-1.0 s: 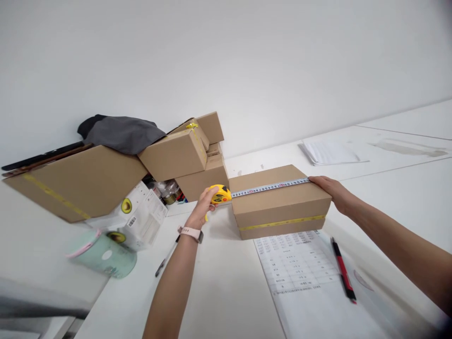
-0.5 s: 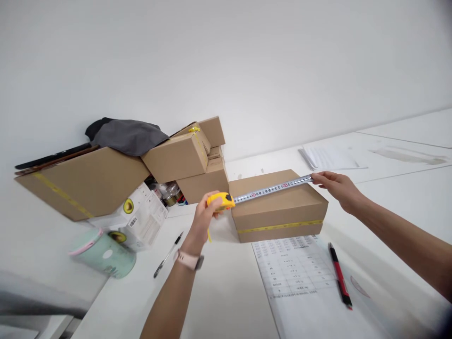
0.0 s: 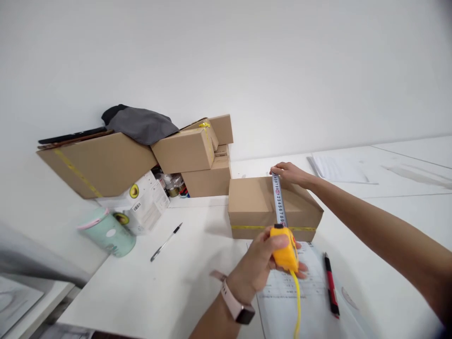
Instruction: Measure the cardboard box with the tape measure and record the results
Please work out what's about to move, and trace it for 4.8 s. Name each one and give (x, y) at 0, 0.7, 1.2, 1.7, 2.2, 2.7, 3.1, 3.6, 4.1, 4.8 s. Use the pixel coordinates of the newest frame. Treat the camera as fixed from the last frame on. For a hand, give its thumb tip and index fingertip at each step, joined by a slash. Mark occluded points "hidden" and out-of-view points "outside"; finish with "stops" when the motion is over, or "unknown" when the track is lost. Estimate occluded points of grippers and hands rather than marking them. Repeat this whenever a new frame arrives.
cardboard box with yellow tape stripe: (273, 207) (273, 207) (273, 207) (275, 212) (279, 194) (269, 189) (269, 188) (268, 191) (269, 200) (272, 203)
yellow tape measure: (284, 248) (292, 240) (283, 242) (224, 233) (233, 204) (284, 249) (292, 253) (296, 257) (294, 292) (306, 337)
left hand: (293, 241)/(291, 240) (294, 222)/(295, 230) (292, 231)/(289, 234) (229, 223)/(226, 223) (245, 198)/(234, 195) (297, 245)/(286, 234) (306, 250)/(292, 239) (316, 261)/(296, 244) (312, 317)/(286, 264) outside/(303, 298)
right hand: (270, 171)/(271, 177) (261, 177)/(267, 183) (266, 170)/(266, 175) (320, 197)/(305, 195) (285, 164)/(286, 176) (277, 152)/(273, 171) (270, 157)/(279, 173) (268, 163)/(276, 173) (271, 168)/(281, 179) (342, 212)/(335, 207)

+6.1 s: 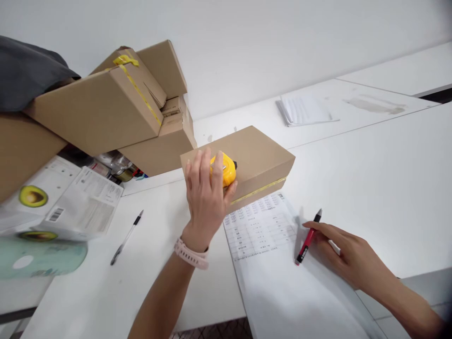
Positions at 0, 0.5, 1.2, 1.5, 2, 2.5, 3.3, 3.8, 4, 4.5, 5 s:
red and black pen: (309, 237) (340, 220) (312, 199) (310, 201) (309, 201) (309, 201) (311, 200) (312, 198) (312, 200) (326, 203) (295, 210)
left hand: (240, 186)/(231, 161) (305, 262)/(294, 223) (305, 258)/(293, 222) unknown
right hand: (318, 237)/(304, 229) (309, 200)/(296, 206) (277, 195)/(290, 205) (276, 196)/(289, 206) (277, 197)/(290, 207) (278, 197)/(291, 207) (279, 197)/(290, 206) (278, 196)/(291, 205) (280, 196)/(292, 205) (290, 193)/(296, 197) (311, 193)/(295, 184)

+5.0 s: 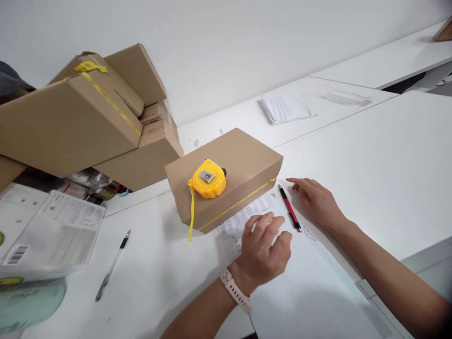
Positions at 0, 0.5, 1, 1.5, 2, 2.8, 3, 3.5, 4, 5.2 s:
cardboard box with yellow tape stripe: (227, 176) (227, 176) (227, 176) (227, 176) (227, 176) (227, 176) (227, 176) (227, 176) (228, 175) (217, 158)
yellow tape measure: (209, 179) (213, 180) (260, 295) (128, 211) (151, 197) (279, 264) (264, 221) (275, 231) (198, 251) (264, 237)
left hand: (282, 238)/(288, 228) (230, 190)/(213, 170) (283, 331)/(253, 261) (100, 204)/(111, 196) (136, 193)/(145, 188) outside/(278, 265) (280, 253)/(271, 227) (292, 267)/(275, 235) (198, 268)/(189, 240) (287, 257)/(261, 228)
right hand: (302, 190)/(285, 182) (301, 187)/(291, 184) (294, 272)/(269, 269) (282, 118)/(290, 117) (244, 141)/(247, 148) (195, 138)/(205, 144) (193, 140)/(207, 144) (194, 143)/(211, 146) (268, 143)/(254, 145) (209, 112)/(224, 124)

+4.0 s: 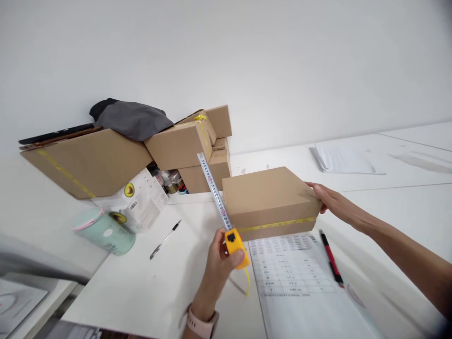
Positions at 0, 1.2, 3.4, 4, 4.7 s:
cardboard box with yellow tape stripe: (270, 202) (265, 184) (265, 195) stops
yellow tape measure: (236, 248) (298, 266) outside (237, 192) (234, 190)
red and black pen: (331, 258) (331, 258) (331, 258) (332, 254) (400, 278)
left hand: (243, 248)/(234, 233) (318, 275)/(296, 251) outside/(282, 312) (241, 200)/(239, 179) outside/(283, 273)
right hand: (315, 183)/(302, 183) (269, 151)/(278, 160) (335, 316)/(314, 296) (323, 254)/(328, 247) (375, 263)/(383, 275)

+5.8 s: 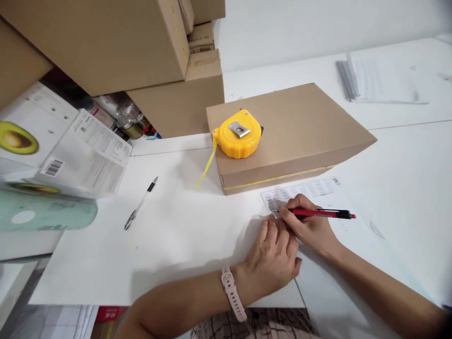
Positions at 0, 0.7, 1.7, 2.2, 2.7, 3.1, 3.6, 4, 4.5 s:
red and black pen: (317, 214) (315, 215) (319, 213) (318, 212) (318, 212) (319, 213) (335, 214) (352, 234) (341, 232)
left hand: (301, 256)/(291, 228) (301, 257)/(292, 230) (301, 257)/(291, 230) (301, 256)/(291, 230) (301, 256)/(291, 230) (301, 257)/(291, 230) (300, 255)/(291, 230) (298, 254)/(291, 230) (261, 149)/(232, 105)
right hand: (279, 206)/(289, 214) (279, 209)/(290, 218) (282, 207)/(292, 216) (282, 207)/(291, 216) (282, 207)/(292, 215) (283, 207)/(294, 215) (291, 200)/(299, 208) (345, 231)/(325, 206) (353, 224)/(334, 202)

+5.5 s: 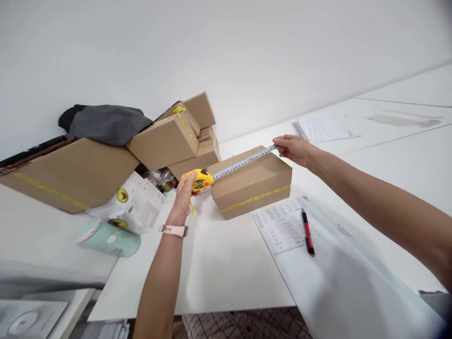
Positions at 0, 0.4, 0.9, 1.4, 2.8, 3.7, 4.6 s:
cardboard box with yellow tape stripe: (250, 182) (250, 182) (250, 182) (250, 182) (250, 182) (243, 165) (242, 169)
yellow tape measure: (200, 180) (195, 184) (198, 184) (263, 253) (222, 232) (239, 204) (280, 230)
left hand: (197, 171)/(198, 174) (193, 175)/(196, 179) (194, 174)/(199, 178) (262, 246)/(262, 226) (230, 229)/(216, 214) (244, 199)/(236, 190) (292, 230)/(278, 218)
right hand: (270, 143)/(277, 144) (266, 155)/(272, 157) (267, 156)/(277, 163) (248, 145)/(254, 153) (282, 140)/(275, 149) (246, 132)/(251, 145) (238, 140)/(249, 145)

